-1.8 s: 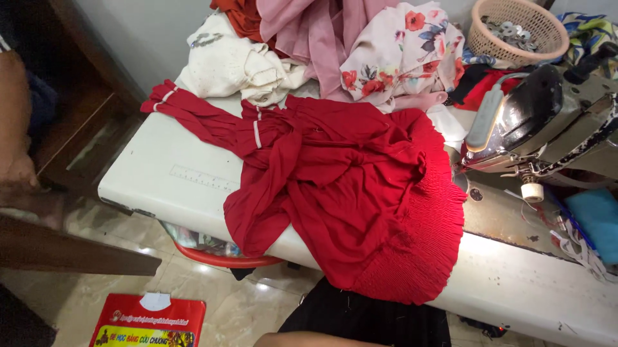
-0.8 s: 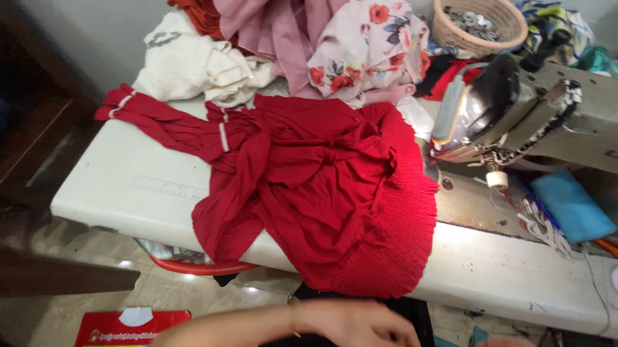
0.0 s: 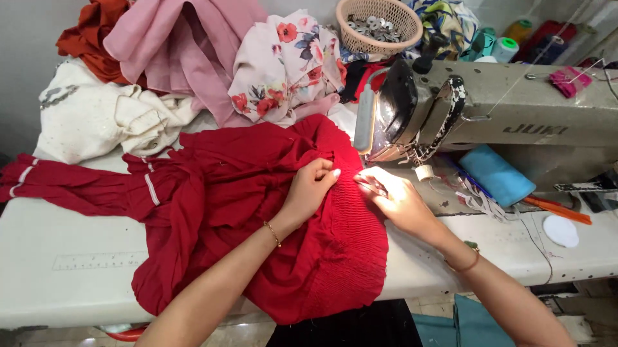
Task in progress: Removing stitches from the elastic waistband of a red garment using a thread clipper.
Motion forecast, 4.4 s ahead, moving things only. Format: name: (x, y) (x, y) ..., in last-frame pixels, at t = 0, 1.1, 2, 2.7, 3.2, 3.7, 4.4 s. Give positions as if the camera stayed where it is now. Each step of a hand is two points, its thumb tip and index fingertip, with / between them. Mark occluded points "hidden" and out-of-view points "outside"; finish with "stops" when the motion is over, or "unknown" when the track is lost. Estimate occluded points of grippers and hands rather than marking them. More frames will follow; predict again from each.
red garment: (253, 207) (267, 188) (268, 191) stops
metal thread clipper: (375, 187) (361, 169) (359, 171) (357, 170) (363, 178) (367, 177) (376, 182)
left hand: (338, 172)/(338, 178) (338, 180)/(348, 159) (339, 179)/(345, 163) (341, 181)/(348, 164) (343, 182)/(349, 164) (344, 183)/(349, 165) (348, 186)/(352, 167)
right hand: (364, 191)/(360, 180) (360, 175)/(363, 164) (359, 177)/(363, 168) (361, 178)/(364, 169) (355, 184)/(361, 172) (358, 181)/(358, 171) (362, 180)/(363, 176)

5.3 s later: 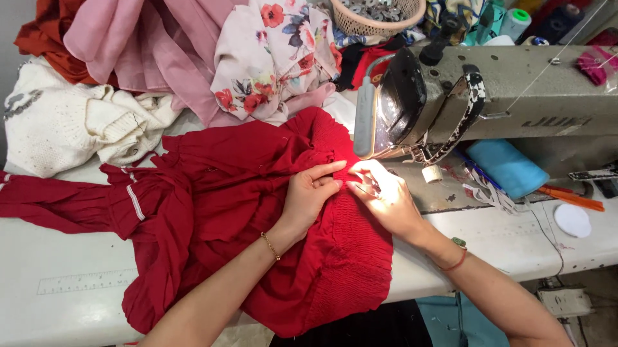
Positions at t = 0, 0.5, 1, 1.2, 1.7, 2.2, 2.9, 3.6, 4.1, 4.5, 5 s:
metal thread clipper: (367, 181) (383, 190) (359, 189) (355, 187) (367, 191) (364, 179) (363, 180) (368, 190) (356, 188) (356, 187) (367, 178)
right hand: (351, 186)/(355, 171) (364, 192)/(370, 186) (359, 204)/(358, 194) (358, 203)/(357, 190) (364, 200)/(372, 195) (363, 192)/(369, 182) (361, 189)/(362, 179) (366, 201)/(370, 196) (365, 206)/(355, 187) (367, 206)/(356, 188) (371, 184)/(366, 199)

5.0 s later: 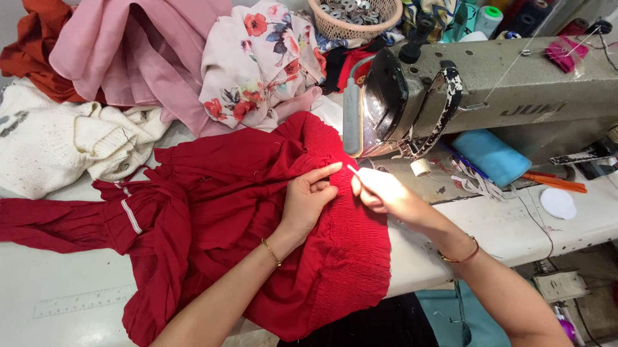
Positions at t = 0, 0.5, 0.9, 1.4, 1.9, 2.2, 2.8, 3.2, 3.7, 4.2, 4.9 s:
metal thread clipper: (356, 174) (364, 182) (361, 198) (356, 193) (352, 189) (363, 185) (361, 184) (360, 181) (358, 183) (370, 179) (378, 183)
right hand: (361, 179)/(357, 195) (348, 189)/(353, 180) (349, 204)/(359, 201) (357, 203)/(360, 197) (356, 200)/(354, 194) (359, 196)/(365, 184) (346, 188)/(355, 180) (356, 194)/(364, 180) (357, 193)/(361, 182) (364, 183)/(365, 181) (369, 184)/(374, 180)

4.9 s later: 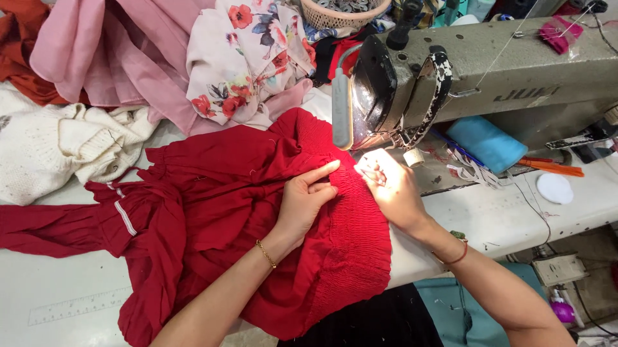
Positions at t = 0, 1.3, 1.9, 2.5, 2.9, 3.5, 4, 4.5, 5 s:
red garment: (243, 218) (253, 225) (239, 226) (237, 229) (240, 224) (235, 226) (232, 221) (228, 222) (234, 219)
metal thread clipper: (373, 174) (376, 204) (353, 189) (313, 224) (366, 267) (323, 243) (359, 256) (332, 160) (363, 176)
left hand: (336, 191)/(338, 163) (333, 216)/(318, 185) (361, 230)/(315, 181) (289, 174)/(312, 189) (323, 202)/(321, 198) (331, 184)/(330, 210) (319, 168)/(326, 168) (318, 179)/(321, 193) (315, 165)/(325, 161)
right hand: (364, 176)/(369, 171) (376, 210)/(366, 178) (340, 194)/(344, 188) (309, 226)/(290, 211) (367, 259)/(336, 243) (331, 228)/(313, 215) (363, 252)/(336, 237) (332, 165)/(321, 140) (356, 185)/(351, 170)

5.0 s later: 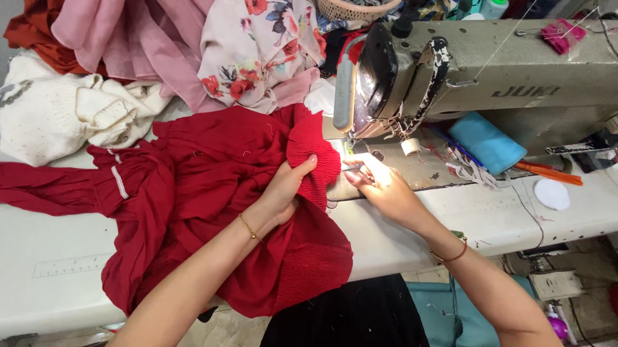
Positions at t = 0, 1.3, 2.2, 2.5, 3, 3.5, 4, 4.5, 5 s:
red garment: (232, 202) (236, 204) stops
metal thread clipper: (359, 171) (360, 172) (367, 171) (381, 174) (367, 214) (379, 212) (378, 216) (379, 213) (351, 170)
left hand: (314, 157)/(324, 154) (303, 157)/(318, 157) (312, 164)/(326, 160) (316, 165)/(330, 162) (338, 203)/(339, 201) (330, 179)/(316, 173) (331, 166)/(342, 159) (330, 176)/(335, 152) (333, 180)/(337, 157)
right hand: (352, 178)/(349, 164) (354, 181)/(354, 166) (354, 174)/(362, 172) (364, 175)/(370, 172) (359, 213)/(350, 187) (368, 217)/(364, 185) (372, 222)/(364, 179) (372, 222)/(360, 189) (352, 178)/(356, 169)

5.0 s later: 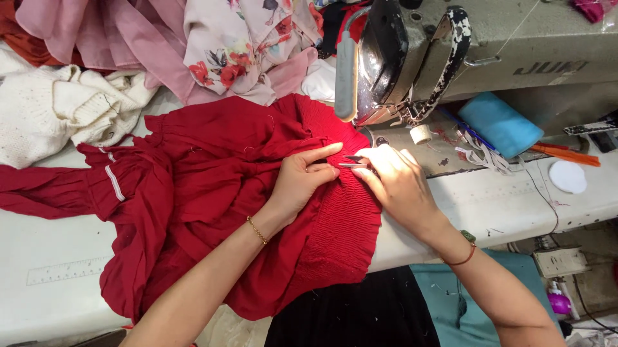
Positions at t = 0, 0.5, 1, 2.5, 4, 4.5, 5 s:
metal thread clipper: (355, 162) (354, 162) (354, 162) (367, 193) (373, 176) (406, 198) (364, 169)
right hand: (357, 171)/(361, 160) (355, 169)/(358, 157) (353, 171)/(357, 160) (356, 196)/(363, 183) (361, 172)/(371, 172) (392, 190)/(390, 195) (365, 180)/(369, 163)

